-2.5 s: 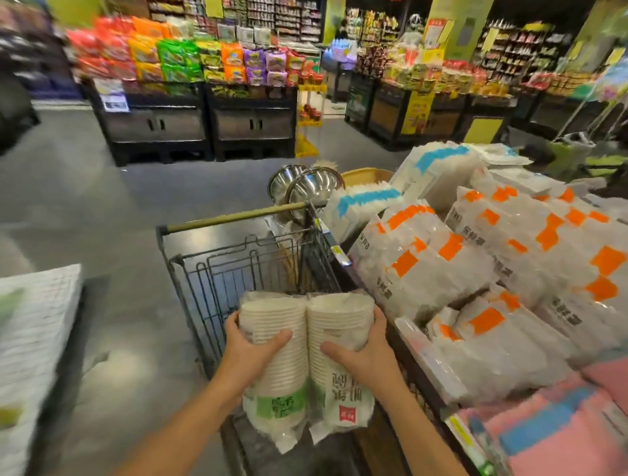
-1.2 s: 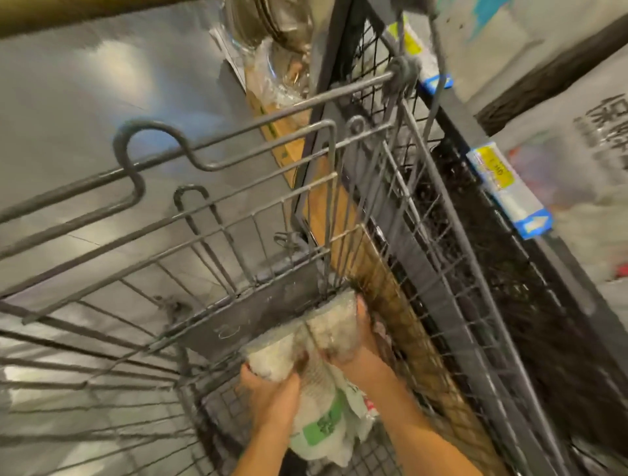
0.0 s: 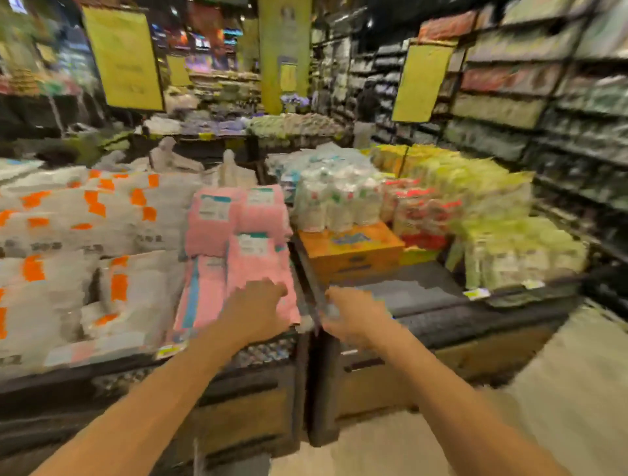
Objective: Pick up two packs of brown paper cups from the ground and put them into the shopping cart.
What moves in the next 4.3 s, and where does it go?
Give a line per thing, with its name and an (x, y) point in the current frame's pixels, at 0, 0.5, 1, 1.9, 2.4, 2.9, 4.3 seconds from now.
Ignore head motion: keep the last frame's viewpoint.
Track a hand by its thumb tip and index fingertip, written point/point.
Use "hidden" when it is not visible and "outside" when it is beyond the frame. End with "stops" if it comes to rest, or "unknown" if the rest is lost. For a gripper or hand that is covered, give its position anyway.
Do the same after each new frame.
pack of brown paper cups: hidden outside outside outside outside outside (361, 449)
pack of brown paper cups: hidden outside outside outside outside outside (415, 373)
left hand: (299, 320)/(290, 294) outside outside outside outside outside (355, 413)/(239, 397)
right hand: (321, 321)/(332, 303) outside outside outside outside outside (393, 367)/(397, 287)

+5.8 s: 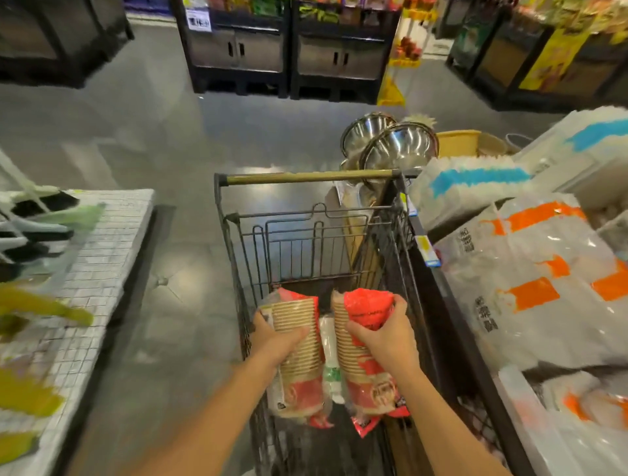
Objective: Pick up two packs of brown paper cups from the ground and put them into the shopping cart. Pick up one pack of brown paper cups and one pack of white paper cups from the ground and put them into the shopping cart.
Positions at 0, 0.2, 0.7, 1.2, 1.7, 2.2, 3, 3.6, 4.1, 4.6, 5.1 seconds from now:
pack of brown paper cups: (294, 355) (285, 346) (287, 362) stops
pack of brown paper cups: (367, 353) (352, 342) (350, 343) (355, 339) stops
left hand: (312, 326)/(267, 310) (301, 326)/(261, 314) (301, 340)/(267, 338) (335, 292)/(337, 278) (538, 382)/(554, 340) unknown
right hand: (342, 322)/(387, 295) (329, 311)/(371, 296) (337, 318)/(372, 309) (366, 291)/(377, 287) (605, 413)/outside unknown

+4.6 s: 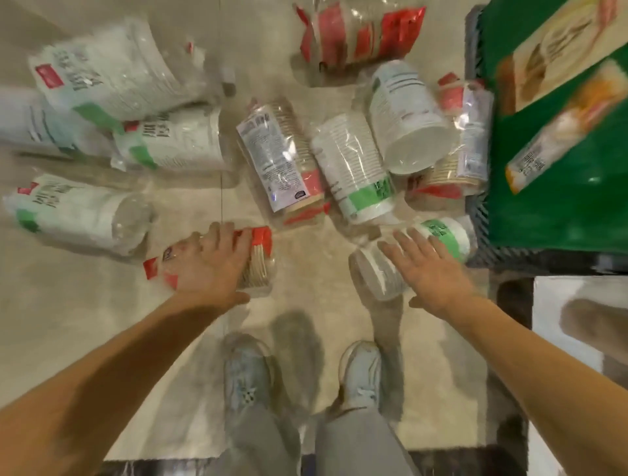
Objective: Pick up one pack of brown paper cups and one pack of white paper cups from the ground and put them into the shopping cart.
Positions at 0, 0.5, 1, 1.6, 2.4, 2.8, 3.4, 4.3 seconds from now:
pack of brown paper cups: (221, 261) (206, 271) hidden hidden hidden hidden hidden hidden
left hand: (256, 297)/(245, 226) (260, 299)/(232, 225) unknown
right hand: (407, 294)/(386, 235) (370, 298)/(378, 218) unknown

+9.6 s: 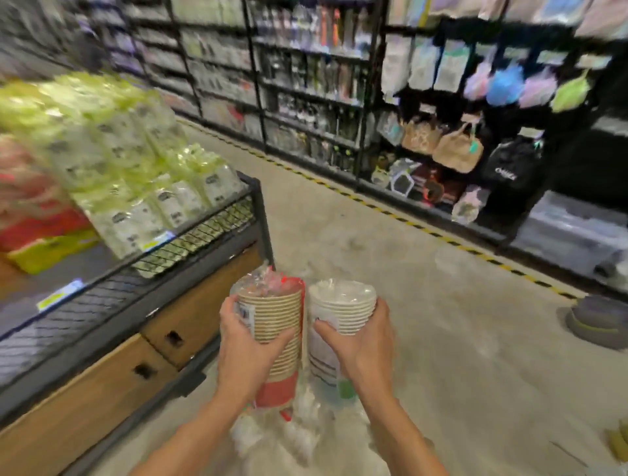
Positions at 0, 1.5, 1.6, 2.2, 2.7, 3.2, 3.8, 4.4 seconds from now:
pack of brown paper cups: (269, 339) hidden hidden hidden outside outside outside outside
pack of white paper cups: (339, 336) hidden hidden hidden outside outside outside outside

